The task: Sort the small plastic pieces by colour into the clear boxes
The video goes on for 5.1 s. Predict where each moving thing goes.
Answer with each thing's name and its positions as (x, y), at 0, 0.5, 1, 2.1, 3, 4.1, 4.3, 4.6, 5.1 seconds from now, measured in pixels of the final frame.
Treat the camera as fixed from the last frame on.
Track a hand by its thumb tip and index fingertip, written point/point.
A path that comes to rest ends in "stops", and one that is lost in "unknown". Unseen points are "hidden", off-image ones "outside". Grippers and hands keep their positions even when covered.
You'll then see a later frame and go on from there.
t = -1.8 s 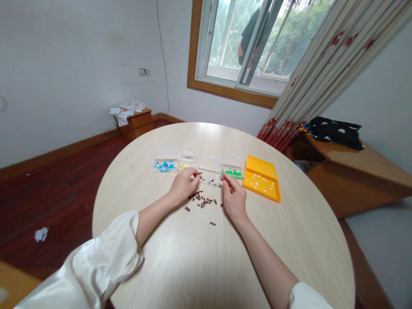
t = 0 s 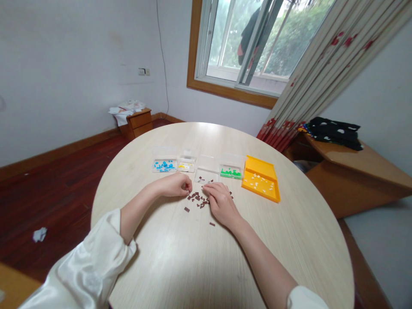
left hand: (186, 193)/(190, 195) (187, 187)/(190, 190) (189, 181)/(192, 182) (196, 174)/(198, 161) (194, 180)/(190, 186) (197, 176)/(200, 175) (198, 177)/(202, 169) (195, 186)/(197, 189) (188, 198)/(193, 201)
right hand: (211, 194)/(200, 189) (212, 193)/(204, 192) (211, 195)/(199, 192) (211, 194)/(201, 188) (216, 190)/(207, 177) (201, 199)/(198, 201) (202, 198)/(197, 200) (206, 194)/(199, 194) (218, 182)/(215, 180)

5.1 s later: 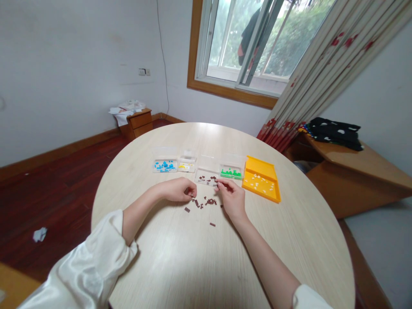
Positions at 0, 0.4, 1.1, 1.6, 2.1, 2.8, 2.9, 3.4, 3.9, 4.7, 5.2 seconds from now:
left hand: (188, 199)/(194, 202) (192, 196)/(196, 197) (195, 182)/(198, 182) (197, 177)/(201, 171) (199, 192)/(199, 194) (195, 200)/(198, 203) (195, 199)/(199, 202) (198, 196)/(200, 198) (197, 185)/(201, 186) (196, 176)/(198, 177) (194, 187)/(195, 192)
right hand: (218, 182)/(215, 181) (224, 179)/(221, 177) (223, 187)/(215, 185) (211, 199)/(202, 198) (208, 205)/(201, 197) (209, 198)/(205, 201) (210, 197)/(206, 200) (219, 181)/(217, 179) (219, 187)/(211, 180) (216, 194)/(212, 194) (213, 203)/(210, 206)

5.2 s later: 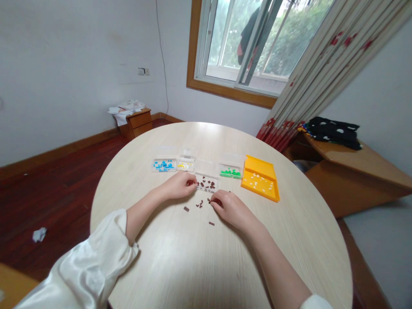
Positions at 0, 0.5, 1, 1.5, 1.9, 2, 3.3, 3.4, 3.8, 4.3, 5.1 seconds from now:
left hand: (194, 187)/(195, 191) (200, 199)/(199, 199) (199, 206)/(202, 207) (198, 201)/(201, 205) (201, 198)/(201, 203) (200, 197)/(201, 203) (200, 205)/(199, 202) (201, 202)/(199, 201) (199, 195)/(197, 201) (202, 181)/(204, 182) (198, 196)/(197, 200)
right hand: (213, 202)/(210, 205) (217, 191)/(214, 192) (226, 178)/(222, 173) (215, 202)/(213, 198) (208, 203)/(203, 204) (208, 202)/(203, 205) (213, 206)/(210, 208) (213, 205)/(209, 208) (214, 203)/(211, 208) (220, 185)/(215, 184) (215, 208)/(210, 210)

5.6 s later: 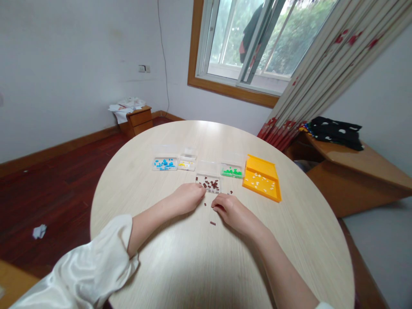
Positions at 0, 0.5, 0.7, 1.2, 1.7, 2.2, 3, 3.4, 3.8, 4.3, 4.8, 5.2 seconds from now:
wide brown plastic piece: (187, 209) (187, 209) (187, 209) (187, 209) (187, 209) (187, 209) (187, 209) (187, 209) (187, 209) (190, 207) (203, 177) hidden
left hand: (199, 195)/(200, 199) (201, 195)/(201, 199) (200, 194)/(200, 199) (203, 182)/(207, 182) (209, 195)/(208, 197) (206, 207)/(208, 211) (205, 201)/(204, 205) (206, 184)/(207, 186) (204, 184)/(201, 188) (187, 209)/(190, 212) (201, 179)/(203, 180) (204, 182)/(207, 158)
right hand: (216, 206)/(212, 212) (225, 185)/(219, 180) (228, 186)/(220, 181) (230, 202)/(225, 193) (231, 197)/(227, 199) (234, 185)/(229, 184) (230, 187)/(221, 182) (228, 191)/(221, 193) (233, 184)/(225, 177) (232, 202)/(227, 203) (236, 183)/(232, 185) (225, 183)/(232, 163)

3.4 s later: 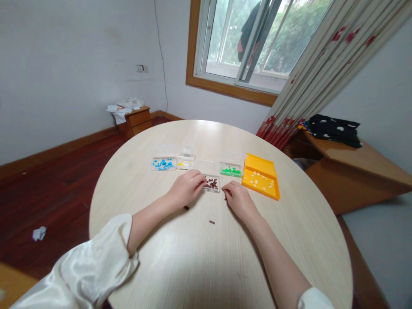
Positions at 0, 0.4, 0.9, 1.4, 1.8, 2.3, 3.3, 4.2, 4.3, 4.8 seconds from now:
wide brown plastic piece: (186, 208) (186, 208) (190, 206) (201, 175) hidden hidden hidden hidden hidden hidden
left hand: (204, 183)/(206, 185) (203, 182)/(200, 187) (187, 207)/(189, 210) (200, 177)/(202, 179) (203, 181)/(205, 157) (197, 174)/(197, 173) (199, 183)/(197, 175) (205, 197)/(207, 186) (205, 197)/(207, 186) (204, 191)/(208, 181)
right hand: (227, 190)/(220, 192) (231, 183)/(223, 176) (231, 200)/(226, 201) (234, 181)/(230, 183) (223, 181)/(230, 162) (214, 227)/(216, 224) (226, 183)/(236, 169) (216, 194)/(211, 186) (215, 194)/(211, 186) (226, 179)/(231, 159)

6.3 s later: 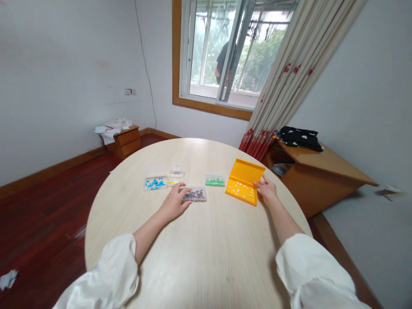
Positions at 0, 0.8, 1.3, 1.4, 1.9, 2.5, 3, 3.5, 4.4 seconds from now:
clear box of blue pieces: (155, 183) (155, 183) (155, 183) (155, 183) (156, 184) (155, 184) (196, 190) stops
small clear box of yellow pieces: (175, 181) (175, 181) (170, 182) (170, 181) (170, 180) (184, 171) (214, 175) (208, 166) (193, 181)
clear box of green pieces: (215, 181) (215, 181) (215, 181) (215, 181) (215, 181) (215, 181) (214, 182) (207, 172) (197, 186)
orange-yellow plastic case: (244, 182) (243, 190) (237, 192) stops
left hand: (190, 201)/(192, 192) (184, 192)/(185, 190) (154, 177)/(150, 171) (156, 175)/(144, 164) (155, 189)/(156, 180) (151, 191)/(154, 184) (191, 197)/(197, 184) (194, 202)/(185, 171) (191, 199)/(183, 173)
right hand: (251, 182)/(257, 175) (215, 179)/(209, 173) (168, 191)/(164, 161) (169, 188)/(164, 164) (172, 185)/(168, 182) (183, 175)/(181, 166) (213, 184)/(208, 170) (206, 179)/(201, 163) (198, 203)/(205, 173)

